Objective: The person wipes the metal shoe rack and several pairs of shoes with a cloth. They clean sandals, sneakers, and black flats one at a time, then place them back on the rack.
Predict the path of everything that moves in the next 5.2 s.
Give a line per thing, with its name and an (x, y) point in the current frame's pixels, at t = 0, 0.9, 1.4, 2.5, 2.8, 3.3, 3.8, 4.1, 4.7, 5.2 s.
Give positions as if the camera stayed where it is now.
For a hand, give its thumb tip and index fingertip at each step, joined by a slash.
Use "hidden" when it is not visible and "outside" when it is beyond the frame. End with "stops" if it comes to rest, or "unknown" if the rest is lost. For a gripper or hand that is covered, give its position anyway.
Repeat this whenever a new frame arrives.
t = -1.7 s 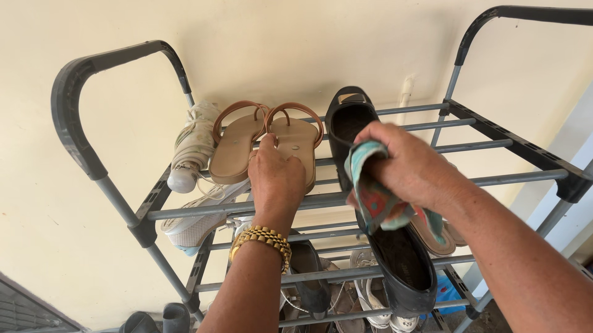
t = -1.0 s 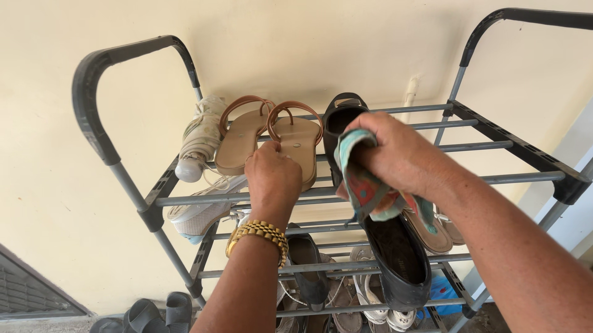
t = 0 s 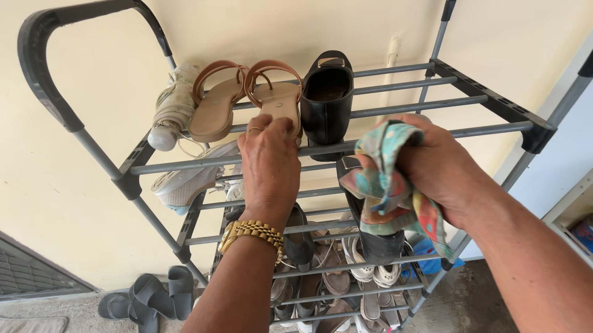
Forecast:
colorful patterned cloth: (389, 178) (338, 159) (347, 154) (428, 197) (419, 197) (406, 193) (347, 207) (320, 216) (288, 226) outside
black shoe with gold buckle: (378, 231) (378, 231) (378, 231) (378, 231) (373, 191) (377, 209) (366, 237) (266, 322) outside outside
black shoe with gold buckle: (327, 102) (318, 90) (318, 90) (332, 90) stops
left hand: (289, 138)/(288, 124) (229, 132)/(204, 127) (242, 141)/(205, 128) (365, 207)/(337, 210) (371, 216)/(353, 209) (348, 216)/(355, 226) (327, 214)/(344, 220) (291, 246)/(303, 251) (212, 296)/(245, 261) (212, 313)/(240, 313)
right hand: (385, 145)/(372, 138) (324, 133)/(320, 112) (336, 125)/(330, 106) (440, 161)/(430, 158) (433, 172)/(429, 162) (420, 166)/(409, 152) (347, 217)/(342, 215) (317, 237)/(322, 248) (279, 250)/(291, 244) outside

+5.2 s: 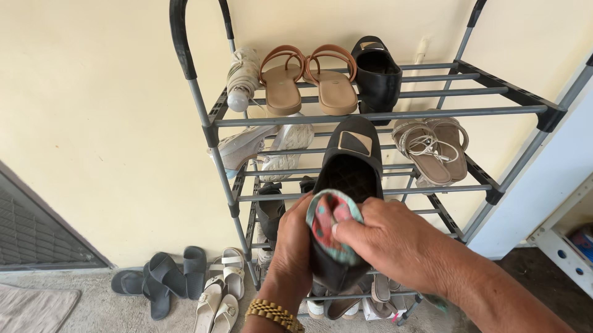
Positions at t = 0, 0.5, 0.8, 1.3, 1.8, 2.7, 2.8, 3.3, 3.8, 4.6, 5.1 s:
colorful patterned cloth: (334, 222) (499, 95) (413, 121) (415, 96) (406, 96) (428, 147) (442, 102) (448, 140) (456, 119) (505, 99) (445, 114)
black shoe with gold buckle: (347, 194) (434, 210) (493, 224) (498, 200) (483, 179) (454, 73) (479, 88) (430, 54) (442, 54) (473, 63) (439, 68)
left hand: (314, 196)/(332, 200) (381, 214)/(385, 208) (432, 212)/(415, 203) (425, 187)/(401, 175) (411, 177)/(393, 166) (392, 128)/(386, 122) (418, 136)/(409, 126) (380, 99)/(377, 107) (381, 102)/(394, 105) (396, 79)/(394, 81) (379, 93)/(373, 91)
right hand: (337, 222)/(361, 251) (494, 101)/(470, 102) (412, 133)/(402, 103) (408, 122)/(400, 82) (397, 125)/(383, 86) (435, 170)/(435, 119) (439, 128)/(445, 79) (440, 187)/(454, 113) (453, 150)/(456, 86) (502, 108)/(484, 96) (464, 106)/(427, 110)

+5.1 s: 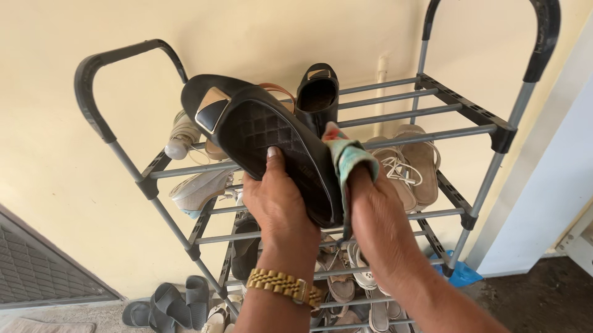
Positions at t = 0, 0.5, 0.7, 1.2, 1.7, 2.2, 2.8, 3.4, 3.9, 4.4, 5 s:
colorful patterned cloth: (347, 165) (357, 188) (362, 175) (314, 173) (366, 144) (378, 135) (343, 133) (317, 146) (311, 173) (342, 150) (382, 126)
black shoe with gold buckle: (269, 146) (261, 139) (269, 139) (262, 122) (346, 161) (347, 211) (360, 232) (337, 215) (325, 224) (311, 156) (272, 117)
left hand: (270, 150)/(274, 144) (263, 142)/(258, 136) (269, 139)/(267, 134) (270, 139)/(264, 136) (303, 151)/(330, 160) (312, 182)/(342, 187) (377, 225)/(346, 175) (284, 161)/(318, 183) (288, 166)/(308, 164) (290, 132)/(306, 118) (259, 127)/(285, 114)
right hand: (358, 158)/(336, 158) (362, 171)/(326, 178) (343, 161)/(318, 161) (321, 164)/(310, 152) (364, 137)/(361, 131) (388, 132)/(370, 123) (338, 155)/(331, 97) (315, 172)/(304, 133) (327, 209)/(294, 147) (353, 222)/(314, 140) (337, 236)/(308, 164)

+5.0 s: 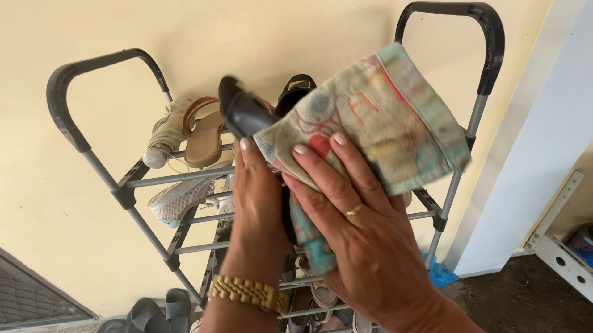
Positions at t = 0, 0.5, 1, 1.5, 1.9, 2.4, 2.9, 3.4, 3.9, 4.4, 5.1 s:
colorful patterned cloth: (357, 134) (338, 158) (351, 163) (373, 133) (319, 205) (314, 154) (310, 152) (302, 193) (342, 169) (296, 185) (273, 141)
black shoe with gold buckle: (255, 125) (268, 153) (274, 172) (269, 174) (270, 161) (325, 204) (312, 202) (267, 159) (279, 177) (300, 185) (309, 227)
left hand: (242, 135)/(268, 123) (215, 165)/(237, 157) (217, 181)/(270, 156) (212, 159)/(271, 151) (248, 167)/(291, 162) (273, 174)/(310, 172) (264, 156)/(303, 171) (230, 139)/(263, 145) (241, 150)/(278, 158) (272, 164)/(287, 152) (265, 175)/(292, 165)
right hand: (317, 239)/(287, 169) (325, 175)/(367, 105) (334, 170)/(324, 148) (329, 169)/(302, 157) (315, 206)/(295, 200) (294, 176)/(289, 147) (289, 177)/(279, 138) (291, 206)/(299, 238) (366, 115)/(339, 140) (279, 178)/(292, 121) (270, 159)/(245, 107)

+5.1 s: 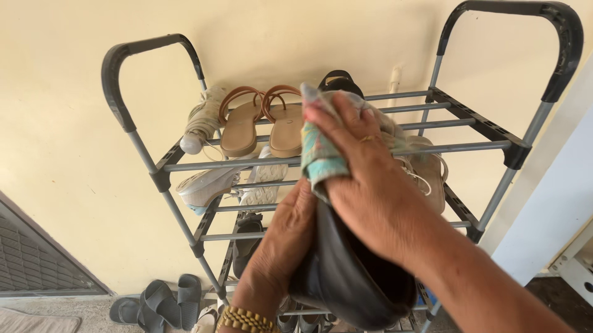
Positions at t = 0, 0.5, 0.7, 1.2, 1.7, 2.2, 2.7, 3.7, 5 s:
colorful patterned cloth: (329, 139) (326, 137) (360, 109) (400, 167) (409, 189) (460, 166) (447, 153) (427, 105) (424, 85)
black shoe with gold buckle: (352, 231) (350, 220) (364, 214) (331, 157) (328, 148) (378, 145) (372, 132) (392, 132) (407, 110)
left hand: (314, 173)/(335, 164) (312, 172)/(337, 167) (328, 169)/(353, 171) (292, 146)/(329, 150) (310, 147)/(316, 137) (354, 134)/(389, 124) (367, 120)/(365, 119) (376, 130)/(384, 127) (388, 79)/(395, 91)
right hand: (323, 157)/(306, 101) (322, 166)/(307, 106) (361, 121)/(358, 78) (390, 184)/(368, 160) (358, 216)/(435, 123) (448, 149)/(446, 145) (420, 143)/(438, 143) (427, 98)/(434, 74) (409, 102)/(412, 80)

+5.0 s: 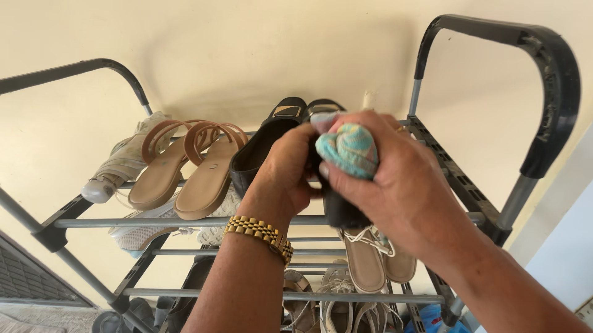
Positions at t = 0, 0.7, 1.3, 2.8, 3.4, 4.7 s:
colorful patterned cloth: (347, 146) (350, 133) (297, 149) (317, 185) (328, 224) (391, 185)
black shoe with gold buckle: (338, 171) (330, 161) (290, 174) (284, 159) (290, 159) (300, 154)
black shoe with gold buckle: (264, 146) (275, 137) (259, 143) (246, 151) (243, 154) (253, 163)
left hand: (324, 123)/(335, 138) (281, 185)/(265, 172) (271, 181)/(263, 172) (276, 201)/(275, 164) (285, 201)/(272, 167) (367, 152)/(376, 157)
right hand: (324, 171)/(331, 139) (311, 172)/(351, 107) (271, 183)/(297, 125) (298, 197)/(298, 181) (316, 248)/(309, 198) (409, 129)/(377, 139)

